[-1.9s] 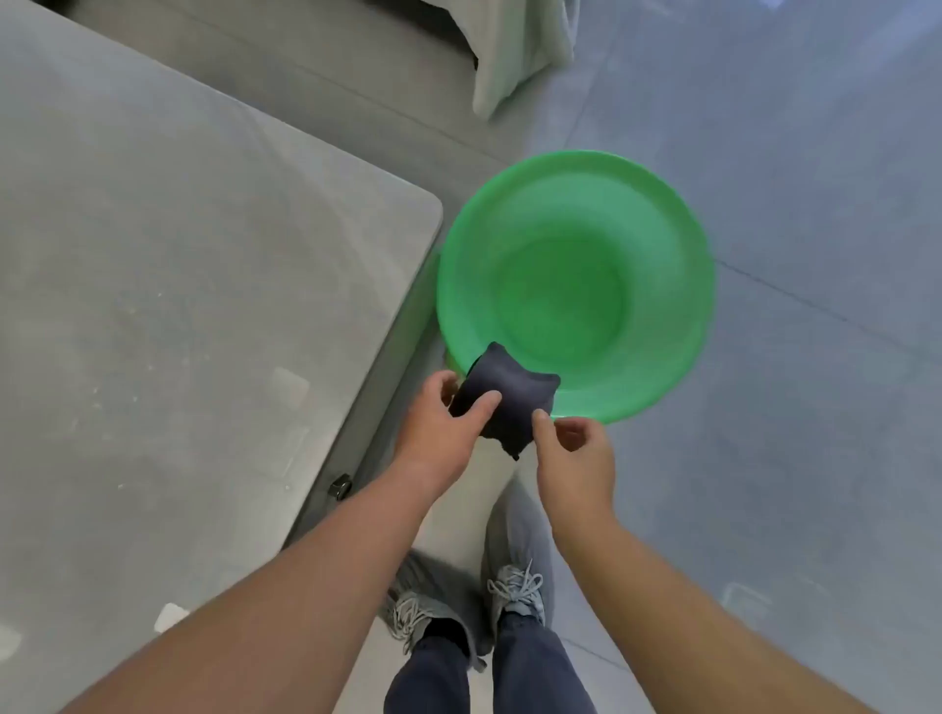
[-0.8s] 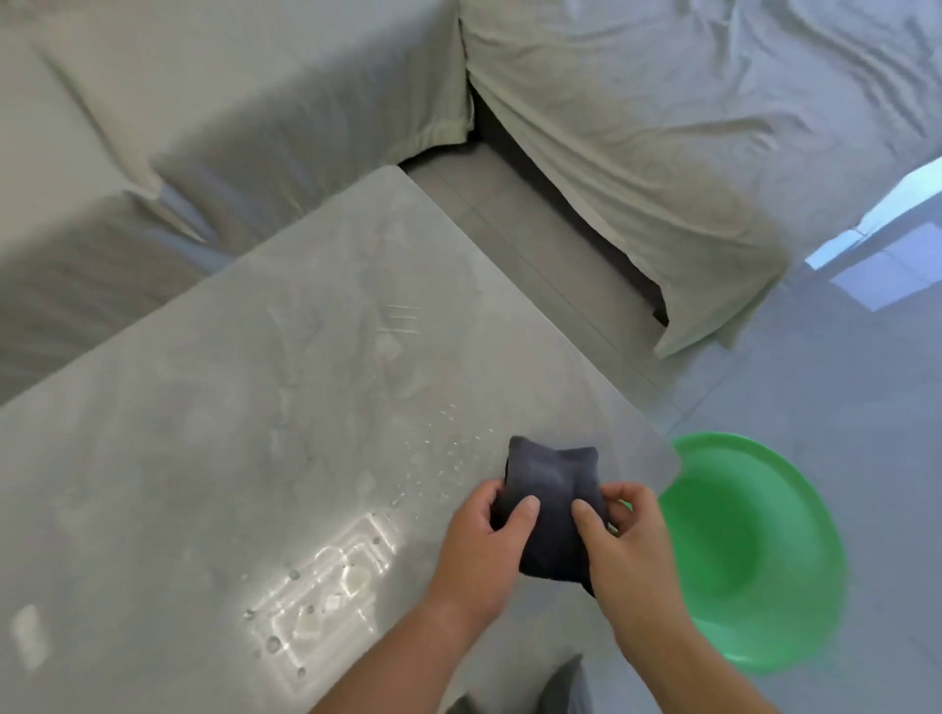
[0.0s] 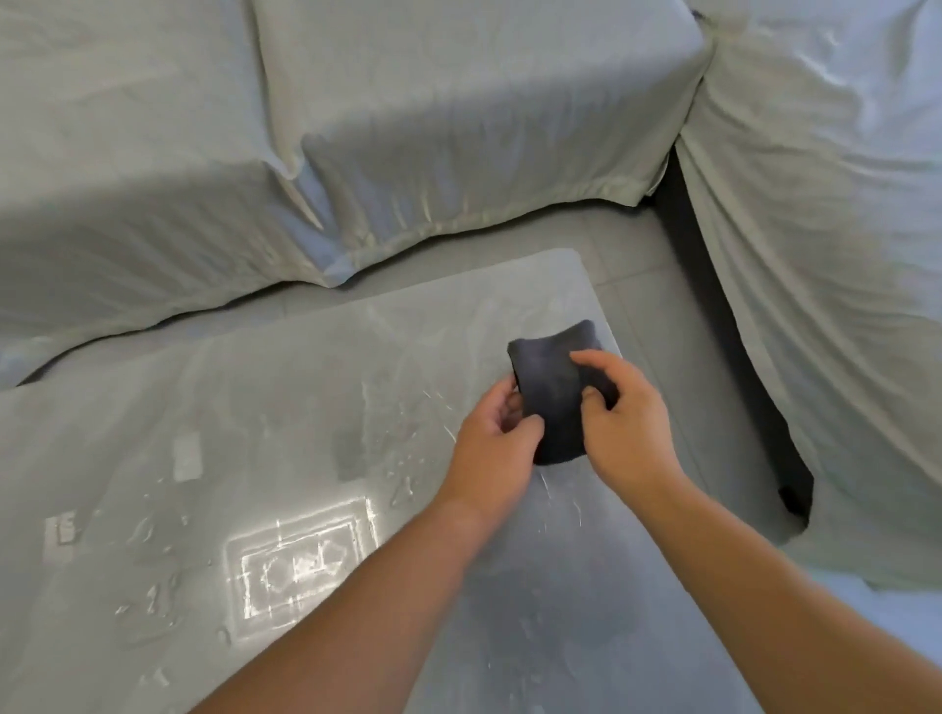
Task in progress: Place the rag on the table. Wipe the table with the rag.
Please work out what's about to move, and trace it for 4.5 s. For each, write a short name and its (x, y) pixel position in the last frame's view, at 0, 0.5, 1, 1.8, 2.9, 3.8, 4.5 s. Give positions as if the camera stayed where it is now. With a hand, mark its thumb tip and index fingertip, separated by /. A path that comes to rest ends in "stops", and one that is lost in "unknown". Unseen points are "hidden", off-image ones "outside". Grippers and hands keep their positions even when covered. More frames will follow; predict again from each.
dark gray folded rag: (559, 390) (547, 336) (495, 316) (471, 357) (568, 371) (618, 436) (580, 623)
left hand: (535, 422)/(553, 373) (431, 386)/(415, 343) (430, 393)/(410, 340) (438, 496)/(371, 387) (459, 529)/(413, 428) (460, 592)/(430, 505) (493, 692)/(461, 583)
right hand: (596, 389)/(574, 350) (507, 363)/(525, 314) (471, 349)/(471, 302) (454, 390)/(457, 339) (548, 393)/(558, 344) (590, 457)/(608, 407) (567, 676)/(557, 605)

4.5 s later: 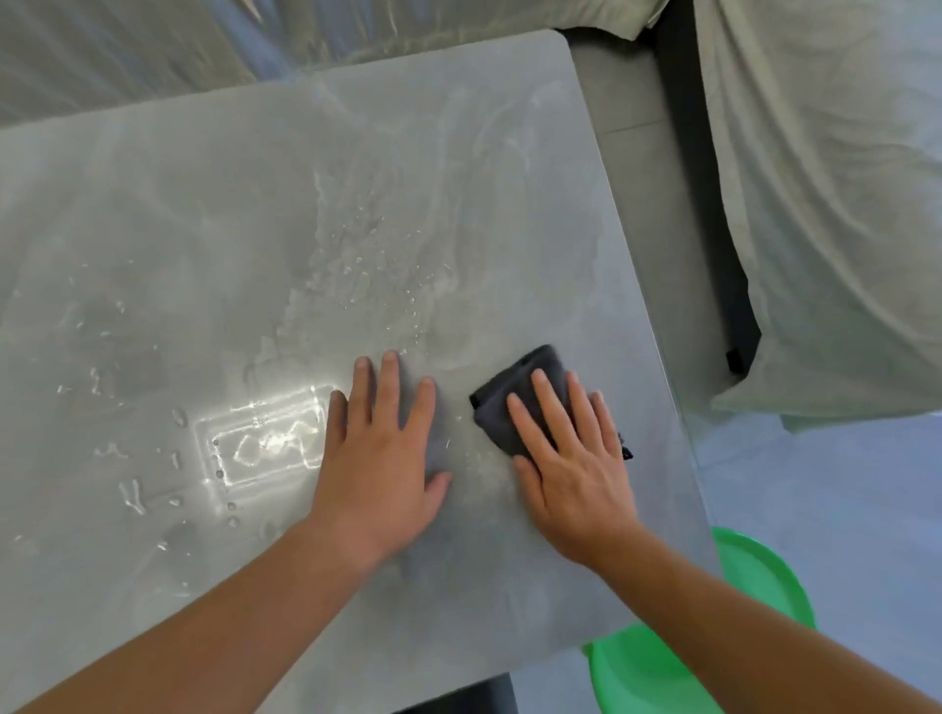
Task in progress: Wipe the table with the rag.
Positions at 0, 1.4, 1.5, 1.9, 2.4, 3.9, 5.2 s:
dark gray folded rag: (536, 409) (588, 560) (624, 544) (494, 590) (463, 481) (378, 397) (369, 146)
left hand: (451, 462)/(422, 372) (456, 585)/(439, 508) (456, 584)/(441, 506) (392, 548)/(386, 491) (325, 521)/(320, 460) (269, 413)/(265, 361) (247, 307)/(235, 262)
right hand: (520, 452)/(516, 395) (562, 602)/(581, 539) (603, 582)/(627, 519) (481, 650)/(481, 571) (436, 519)/(448, 456) (364, 444)/(361, 383) (337, 172)/(348, 114)

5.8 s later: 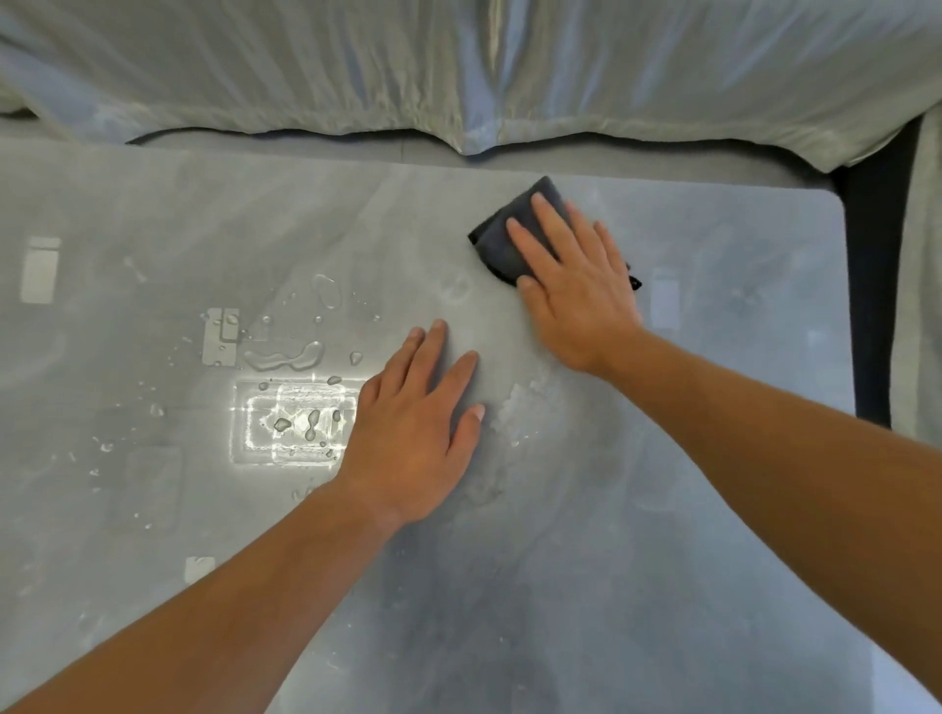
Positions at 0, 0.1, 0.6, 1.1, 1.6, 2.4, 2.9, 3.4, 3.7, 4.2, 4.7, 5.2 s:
dark gray folded rag: (533, 240) (571, 201) (571, 231) (539, 345) (506, 452) (523, 495) (495, 557) (471, 619) (535, 623) (515, 685) outside outside
left hand: (476, 401)/(471, 347) (474, 405)/(467, 349) (447, 423)/(422, 356) (435, 433)/(421, 350) (409, 499)/(406, 425) (413, 531)/(400, 442) (402, 616)/(400, 539) (379, 685)/(373, 604) outside/(359, 634) outside/(360, 635) outside/(311, 670) outside/(233, 657)
right hand: (527, 274)/(521, 218) (551, 225)/(560, 172) (548, 253)/(565, 200) (516, 379)/(526, 323) (495, 494)/(491, 436) (492, 527)/(513, 466) (476, 600)/(484, 537) (463, 670)/(454, 606) (508, 660)/(523, 589) outside/(505, 650) outside/(453, 713) outside

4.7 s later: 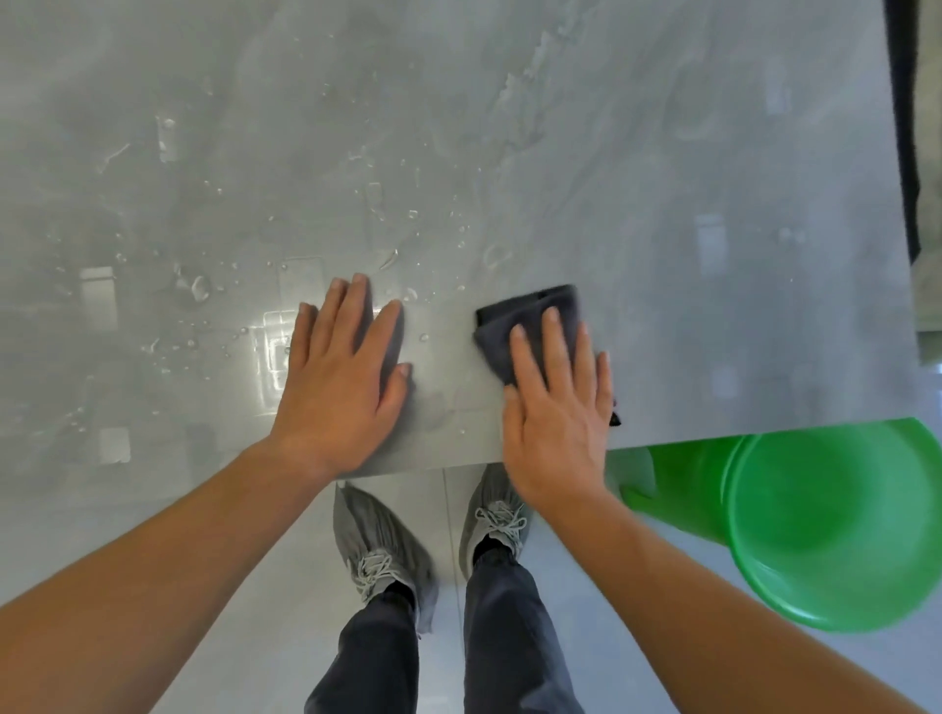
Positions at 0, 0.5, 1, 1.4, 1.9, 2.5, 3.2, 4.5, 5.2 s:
dark gray folded rag: (536, 347) (438, 400) (421, 338) (414, 291) (404, 250) (401, 205) (450, 60) outside outside
left hand: (402, 359)/(391, 299) (336, 352)/(320, 288) (327, 345)/(320, 290) (326, 347)/(322, 290) (323, 327)/(310, 270) (312, 199)/(289, 136) (318, 187)/(300, 154) (266, 27)/outside (253, 41)/(245, 1)
right hand: (513, 387)/(523, 327) (428, 445)/(427, 385) (408, 385)/(405, 327) (394, 332)/(399, 274) (389, 292)/(392, 236) (399, 253)/(386, 203) (426, 92)/(435, 35) (395, 38)/outside outside

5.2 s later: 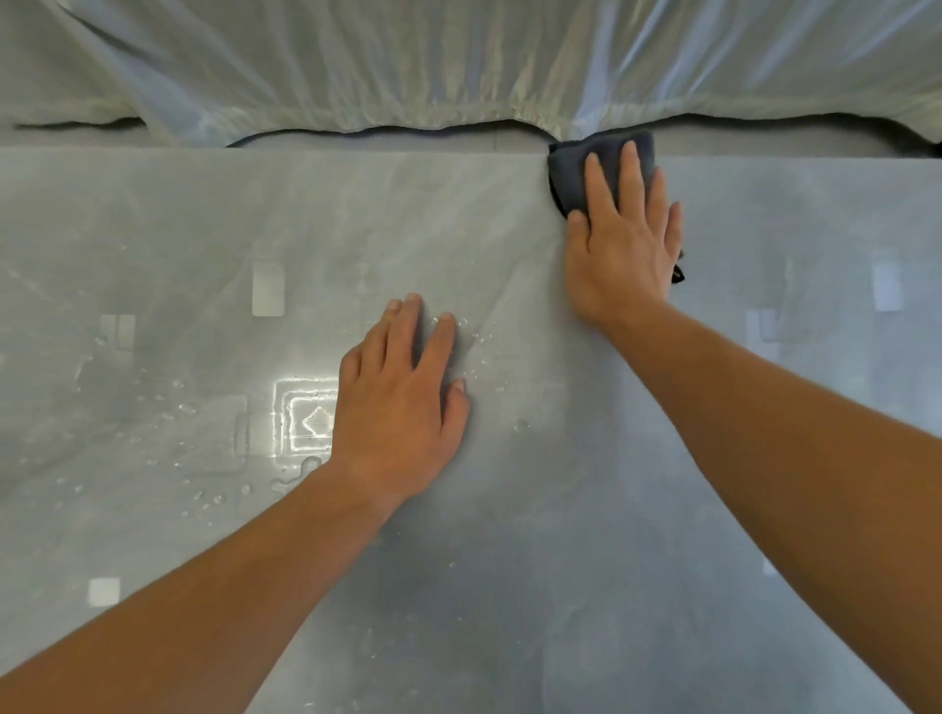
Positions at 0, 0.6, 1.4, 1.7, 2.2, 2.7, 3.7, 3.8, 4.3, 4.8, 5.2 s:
dark gray folded rag: (606, 190) (499, 250) (530, 302) (583, 329) (566, 406) (565, 486) (538, 704) outside outside outside (362, 707)
left hand: (452, 379)/(441, 326) (456, 382)/(437, 321) (429, 447)/(408, 375) (421, 485)/(401, 416) (416, 509)/(399, 430) (408, 665)/(391, 583) outside outside outside outside outside
right hand: (579, 213)/(598, 159) (492, 302)/(479, 244) (509, 341)/(516, 280) (565, 362)/(575, 305) (549, 442)/(558, 381) (553, 527)/(557, 465) outside/(526, 670) outside outside outside outside/(347, 679)

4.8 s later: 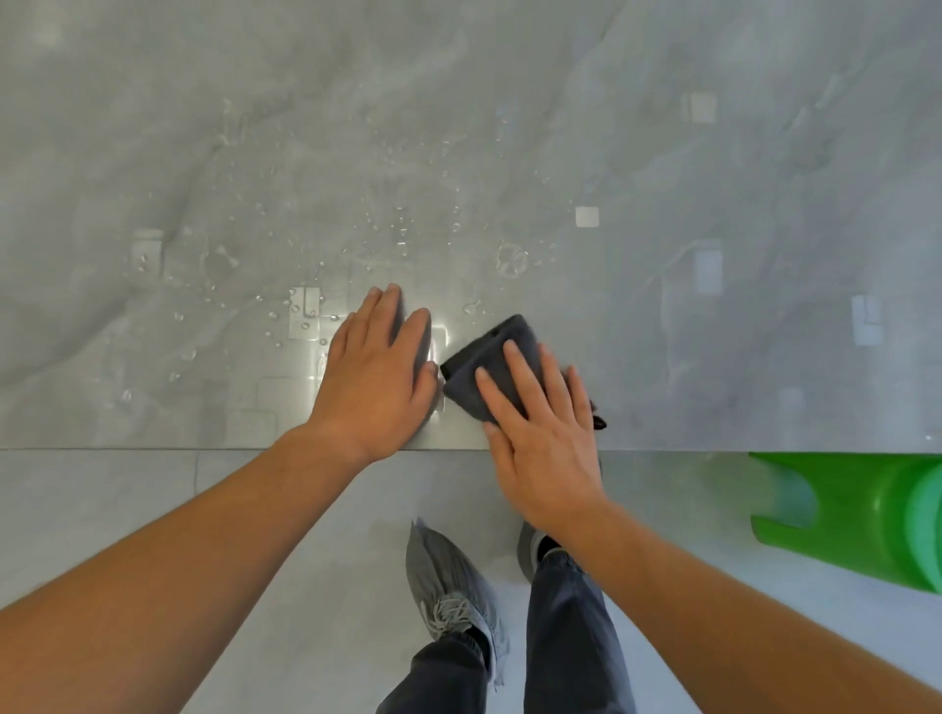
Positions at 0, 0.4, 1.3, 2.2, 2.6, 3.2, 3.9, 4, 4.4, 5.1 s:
dark gray folded rag: (503, 377) (520, 296) (568, 103) outside outside outside outside outside (498, 12) (481, 117)
left hand: (427, 360)/(422, 317) (424, 351)/(417, 327) (442, 183)/(436, 140) (442, 46)/outside (443, 42)/outside (440, 47)/outside (414, 85)/(400, 42) (414, 82)/(399, 37) (411, 129)/(390, 97) (380, 193)/(364, 153)
right hand: (495, 419)/(490, 369) (503, 327)/(507, 277) (544, 132)/(552, 88) outside outside outside outside outside (478, 51)/(487, 4) (480, 155)/(473, 111)

